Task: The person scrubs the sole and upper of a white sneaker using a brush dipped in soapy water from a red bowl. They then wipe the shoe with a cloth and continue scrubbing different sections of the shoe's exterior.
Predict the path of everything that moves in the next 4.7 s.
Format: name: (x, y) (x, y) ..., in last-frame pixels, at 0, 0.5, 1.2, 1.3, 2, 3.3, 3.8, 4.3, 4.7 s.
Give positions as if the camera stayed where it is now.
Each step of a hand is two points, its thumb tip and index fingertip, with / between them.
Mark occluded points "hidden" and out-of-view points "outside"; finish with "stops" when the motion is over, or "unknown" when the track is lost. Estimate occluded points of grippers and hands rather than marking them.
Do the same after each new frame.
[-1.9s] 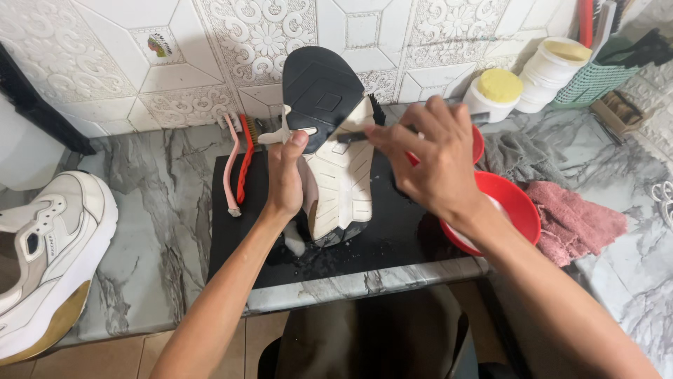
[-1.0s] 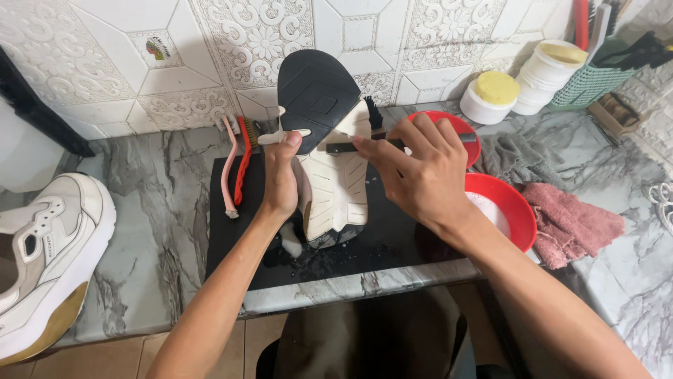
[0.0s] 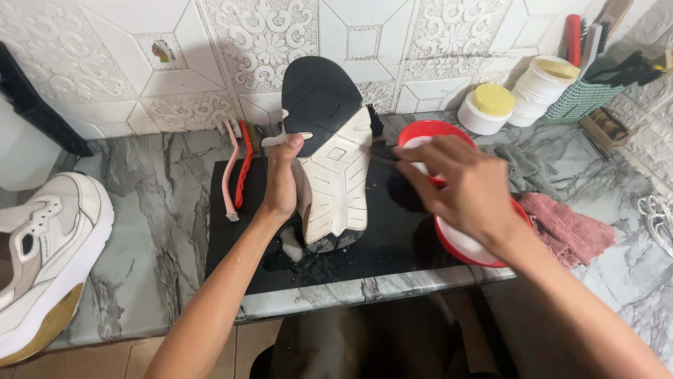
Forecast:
thin black-handled scrub brush: (410, 166) (506, 208) (379, 192) (396, 165) (404, 177) (393, 157) (360, 195) (405, 139) (409, 201)
left hand: (300, 147)/(311, 140) (325, 150)/(317, 121) (319, 129)/(319, 130) (322, 133)/(320, 133) (310, 133)/(309, 131) (317, 131)/(318, 142) (317, 139)/(317, 156) (316, 131)/(318, 149) (305, 124)/(308, 143)
right hand: (405, 170)/(400, 162) (507, 219)/(495, 207) (352, 221)/(352, 223) (367, 201)/(373, 204) (371, 191)/(383, 196) (366, 194)/(369, 189) (340, 228)/(342, 231) (376, 156)/(384, 152) (407, 206)/(392, 208)

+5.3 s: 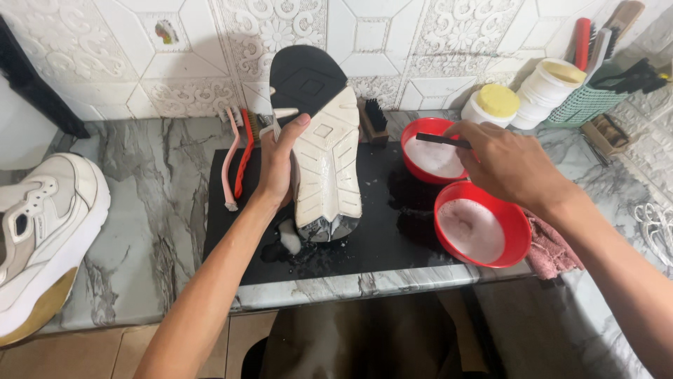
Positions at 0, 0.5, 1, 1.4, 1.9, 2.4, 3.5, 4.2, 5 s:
thin black-handled scrub brush: (465, 144) (508, 156) (529, 194) (402, 163) (418, 140) (407, 170) (366, 194) (373, 116) (403, 85)
left hand: (308, 124)/(298, 147) (305, 124)/(306, 139) (315, 125)/(303, 143) (318, 131)/(312, 144) (322, 122)/(318, 131) (305, 119)/(308, 125) (315, 113)/(315, 125) (283, 116)/(302, 116) (283, 129)/(290, 117)
right hand: (466, 157)/(452, 139) (510, 171)/(500, 154) (540, 207)/(519, 200) (367, 190)/(373, 182) (388, 162)/(397, 163) (378, 185)/(385, 187) (341, 219)/(349, 216) (354, 140)/(362, 136) (372, 115)/(376, 114)

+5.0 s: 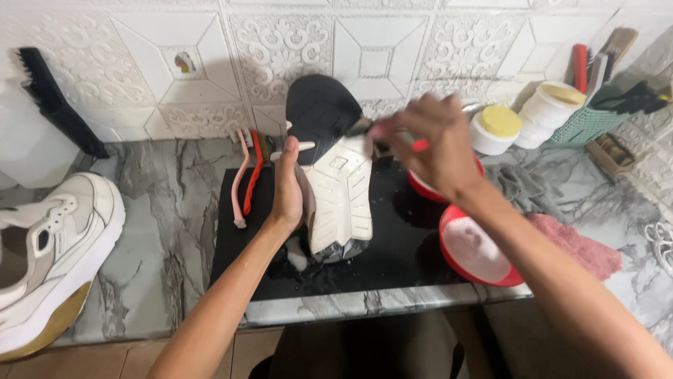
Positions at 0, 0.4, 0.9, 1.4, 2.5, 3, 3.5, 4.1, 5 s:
white sneaker with black and cream sole: (333, 166) (332, 171) (271, 139) (293, 144) (336, 162) (355, 218) (311, 224) (339, 258) (248, 250)
thin black-handled scrub brush: (405, 120) (392, 185) (377, 233) (404, 268) stops
grey cloth: (524, 189) (524, 189) (524, 189) (524, 189) (564, 174) (368, 270) (434, 366) (375, 364) (382, 378)
pink cloth: (576, 246) (576, 246) (576, 246) (590, 256) (644, 271) stops
left hand: (293, 155)/(300, 143) (294, 143)/(313, 142) (229, 136)/(270, 107) (267, 139)/(292, 122) (309, 150)/(298, 180) (336, 220)/(328, 247) (274, 223)/(276, 233) (330, 294)/(320, 255) (174, 269)/(229, 205)
right hand: (378, 143)/(382, 142) (373, 204)/(377, 205) (384, 261)/(373, 241) (537, 272)/(554, 233) (569, 174)/(580, 133) (404, 293)/(383, 273) (468, 348)/(456, 323) (416, 358)/(387, 349) outside

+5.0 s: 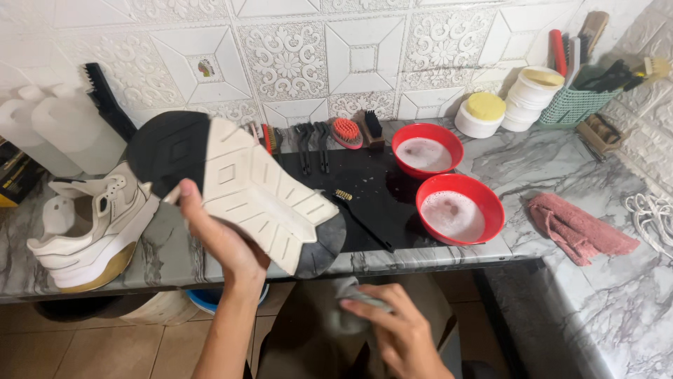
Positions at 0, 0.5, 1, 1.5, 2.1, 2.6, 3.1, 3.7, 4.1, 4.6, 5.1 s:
white sneaker with black and cream sole: (240, 192) (259, 182) (264, 160) (278, 157) (240, 158) (231, 153) (239, 150) (280, 142) (298, 143) (309, 139) (287, 137)
thin black-handled scrub brush: (364, 220) (364, 220) (364, 220) (362, 216) (360, 213) (415, 138) (476, 152) (445, 160) (397, 149) (395, 157) (394, 156)
grey cloth: (352, 305) (551, 176) (528, 152) stops
left hand: (184, 194)/(227, 160) (234, 194)/(240, 163) (264, 183)/(244, 155) (300, 191)/(276, 162) (269, 177)/(235, 154) (256, 177)/(224, 152) (256, 168)/(236, 144) (288, 161)/(267, 137) (314, 154)/(280, 138) (328, 156)/(292, 136) (303, 155)/(276, 135)
right hand: (381, 321)/(345, 311) (554, 216)/(570, 173) (411, 305)/(419, 276) (361, 242)/(388, 187) (362, 235)/(368, 221) (440, 155)/(434, 153) (487, 166)/(489, 163) (458, 182)/(449, 176) (387, 175)/(388, 169) (383, 182)/(383, 177) (380, 185)/(382, 173)

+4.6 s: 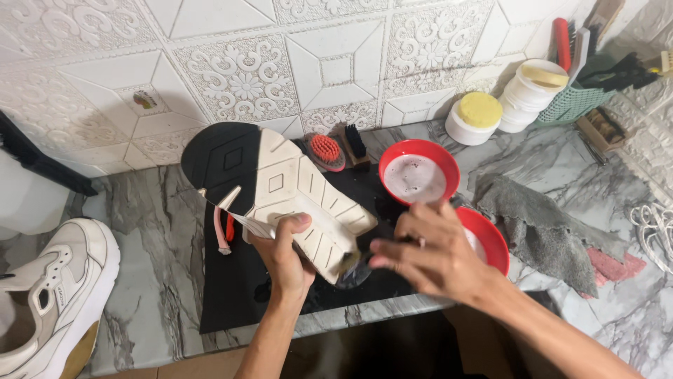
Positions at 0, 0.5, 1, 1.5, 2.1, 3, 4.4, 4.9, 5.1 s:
white sneaker with black and cream sole: (282, 196) (255, 206) (223, 233) (213, 238) (223, 226) (252, 215) (230, 227) (222, 228) (225, 226)
thin black-handled scrub brush: (389, 251) (386, 246) (363, 284) (350, 284) (430, 172) (448, 244) (450, 167) (489, 239) (486, 232)
left hand: (307, 219)/(262, 191) (277, 231)/(241, 201) (244, 252)/(218, 215) (233, 259)/(220, 230) (241, 248)/(208, 211) (261, 237)/(239, 205) (251, 251)/(211, 213) (241, 249)/(214, 209) (247, 247)/(219, 212)
right hand: (376, 269)/(375, 258) (373, 270)/(374, 253) (352, 291)/(357, 284) (340, 295)/(346, 283) (446, 181)/(425, 170) (465, 268)/(444, 250) (455, 182)/(454, 166) (489, 252)/(483, 228) (526, 252)/(495, 234)

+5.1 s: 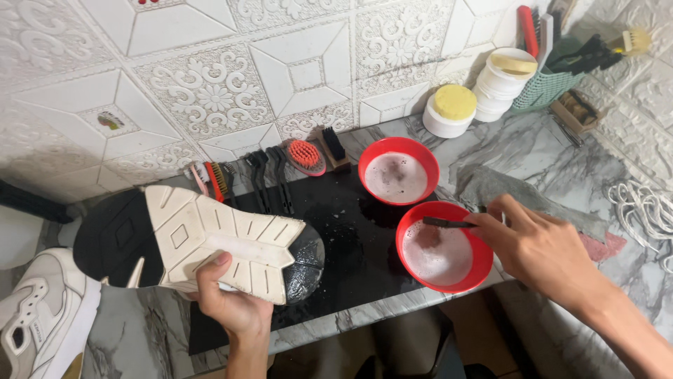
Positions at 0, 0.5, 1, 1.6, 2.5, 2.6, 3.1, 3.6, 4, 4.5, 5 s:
white sneaker with black and cream sole: (200, 244) (218, 243) (185, 259) (200, 252) (224, 247) (200, 246) (190, 262) (179, 271) (174, 269) (178, 260) (177, 257)
thin black-handled scrub brush: (468, 224) (357, 260) (341, 250) (344, 252) (350, 251) (346, 279) (339, 271) (322, 278) (326, 266) (319, 277) (347, 238)
left hand: (224, 264)/(193, 230) (244, 270)/(204, 243) (215, 280)/(177, 249) (226, 273)/(183, 234) (226, 270)/(214, 239) (207, 269)/(184, 232) (235, 287)/(196, 260) (223, 294)/(217, 298) (223, 296)/(224, 307) (220, 290)/(196, 268) (212, 288)/(174, 258)
right hand: (508, 241)/(477, 226) (360, 287)/(351, 263) (345, 272)/(338, 252) (347, 275)/(341, 254) (347, 269)/(346, 259) (347, 300)/(342, 281) (342, 296)/(333, 266) (328, 301)/(318, 274) (333, 284)/(321, 260) (331, 296)/(316, 274) (366, 247)/(340, 241)

